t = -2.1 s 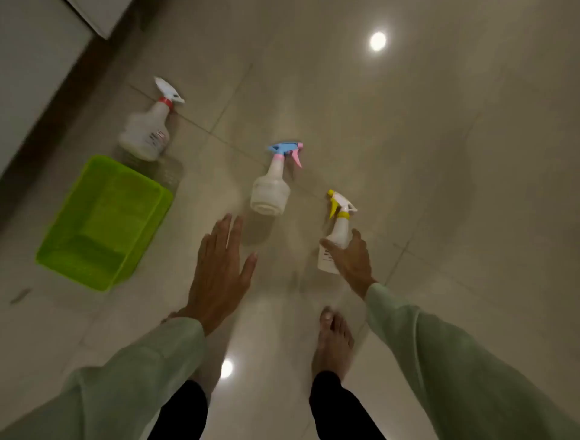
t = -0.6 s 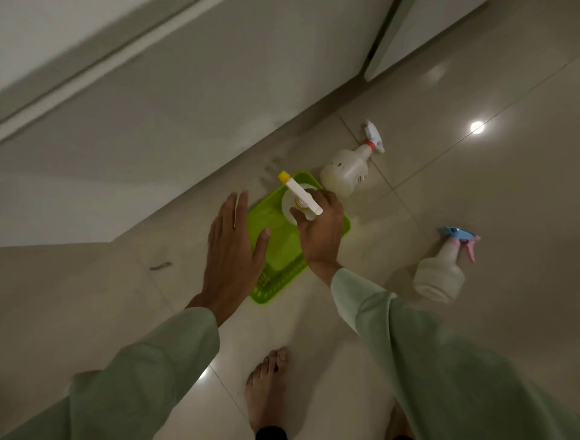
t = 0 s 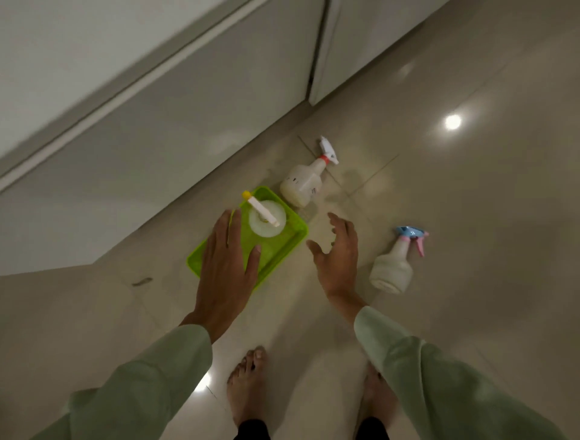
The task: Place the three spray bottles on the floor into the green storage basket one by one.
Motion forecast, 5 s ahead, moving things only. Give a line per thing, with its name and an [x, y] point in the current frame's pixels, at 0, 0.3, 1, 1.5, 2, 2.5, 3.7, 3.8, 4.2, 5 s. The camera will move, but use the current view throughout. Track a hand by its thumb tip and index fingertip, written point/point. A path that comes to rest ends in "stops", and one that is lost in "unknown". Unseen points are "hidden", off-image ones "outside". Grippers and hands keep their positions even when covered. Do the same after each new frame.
spray bottle with blue and pink head: [395, 264] [394, 257] [379, 267] [308, 285] [225, 264] [214, 260] stops
spray bottle with red collar: [305, 180] [305, 180] [305, 180] [305, 180] [305, 180] [305, 180] [302, 180] [301, 183] [309, 177] [270, 270]
left hand: [256, 245]/[238, 212] [341, 266]/[325, 232] [341, 277]/[326, 246] [247, 304]/[221, 270] [173, 293]/[152, 267] [173, 279]/[155, 256] [231, 192]/[217, 170] [227, 191]/[216, 172] [222, 198]/[216, 182] [222, 296]/[217, 271]
right hand: [309, 244]/[329, 218] [382, 263]/[414, 255] [370, 271]/[389, 257] [294, 286]/[299, 270] [222, 274]/[213, 259] [218, 270]/[207, 260] [295, 169]/[313, 179] [289, 166]/[306, 179] [296, 167]/[300, 168] [253, 277]/[269, 252]

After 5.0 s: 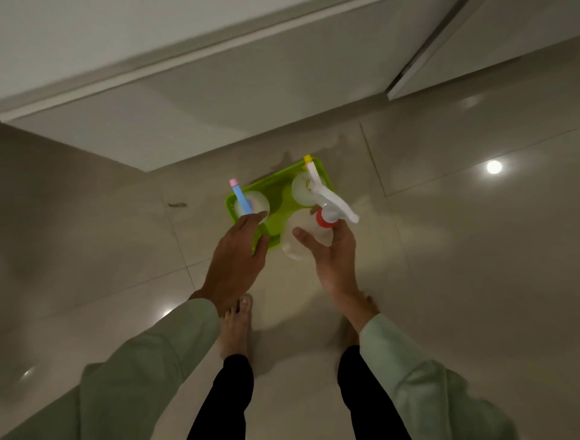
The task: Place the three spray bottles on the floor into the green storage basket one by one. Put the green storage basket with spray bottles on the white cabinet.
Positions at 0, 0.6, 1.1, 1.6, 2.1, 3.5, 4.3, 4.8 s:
spray bottle with yellow nozzle: [307, 187] [307, 187] [307, 187] [307, 187] [307, 187] outside outside outside
spray bottle with blue and pink head: [250, 205] [250, 205] [250, 205] [250, 205] [250, 205] [200, 23] outside outside
spray bottle with red collar: [309, 230] [285, 215] [285, 217] [285, 218] [285, 218] [339, 78] outside outside
green storage basket: [279, 205] [279, 205] [279, 205] [279, 205] [279, 205] [327, 53] outside outside
left hand: [265, 236]/[266, 214] [257, 239]/[257, 221] [257, 238]/[258, 223] [259, 241]/[261, 225] [243, 231]/[214, 215] [169, 139]/outside outside outside
right hand: [297, 230]/[315, 215] [274, 221]/[288, 204] [278, 224]/[289, 217] [298, 238]/[310, 212] [322, 202]/[345, 185] [535, 65]/outside outside outside

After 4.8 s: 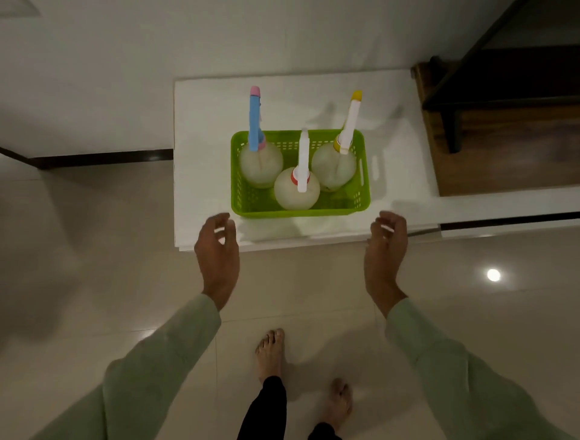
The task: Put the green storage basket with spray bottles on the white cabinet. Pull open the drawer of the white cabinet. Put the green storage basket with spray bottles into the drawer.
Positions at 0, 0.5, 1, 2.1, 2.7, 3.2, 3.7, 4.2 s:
spray bottle with yellow nozzle: [336, 160] [336, 160] [336, 160] [336, 160] [336, 160] [337, 159] [349, 190] [356, 283]
spray bottle with blue and pink head: [260, 159] [260, 159] [260, 159] [260, 159] [260, 159] [259, 156] [265, 186] [275, 285]
spray bottle with red collar: [297, 185] [297, 185] [297, 185] [297, 185] [297, 185] [297, 184] [307, 217] [316, 317]
green storage basket: [300, 174] [300, 174] [300, 174] [300, 174] [300, 174] [298, 173] [307, 203] [317, 300]
white cabinet drawer: [299, 243] [299, 243] [292, 238] [316, 293] [314, 309] stops
left hand: [229, 221]/[229, 215] [254, 260]/[258, 263] [231, 248]/[257, 243] [294, 345]/[290, 324] [280, 326]/[278, 300] [244, 194]/[232, 186] [244, 239]/[245, 218] [254, 339]/[250, 304]
right hand: [374, 228]/[378, 216] [339, 250]/[327, 253] [351, 237]/[326, 234] [352, 344]/[342, 315] [348, 327]/[346, 304] [354, 195]/[360, 178] [374, 239]/[365, 213] [380, 327]/[380, 304]

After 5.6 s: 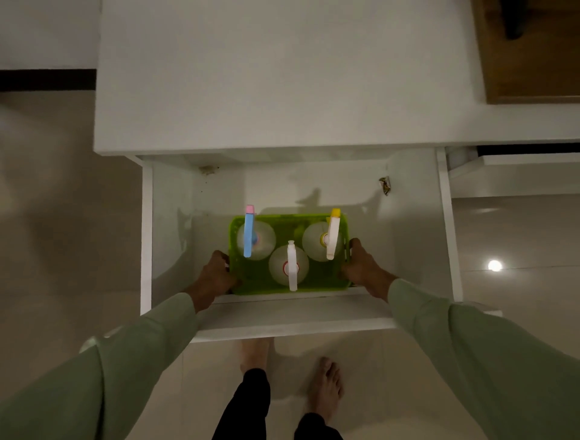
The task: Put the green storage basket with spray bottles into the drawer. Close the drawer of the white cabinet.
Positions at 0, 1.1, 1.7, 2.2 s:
spray bottle with yellow nozzle: [324, 239] [326, 246] [322, 202] [317, 157]
spray bottle with blue and pink head: [255, 239] [251, 251] [249, 201] [246, 155]
spray bottle with red collar: [289, 265] [289, 278] [286, 228] [282, 165]
green storage basket: [289, 254] [290, 264] [287, 215] [285, 165]
white cabinet drawer: [299, 249] [300, 257] [297, 219] [294, 182]
left hand: [241, 282]/[229, 265] [157, 309]/[195, 303] [137, 243]/[185, 258] [132, 152]/[185, 187]
right hand: [340, 269]/[345, 250] [448, 302]/[407, 295] [427, 234]/[397, 244] [417, 162]/[396, 182]

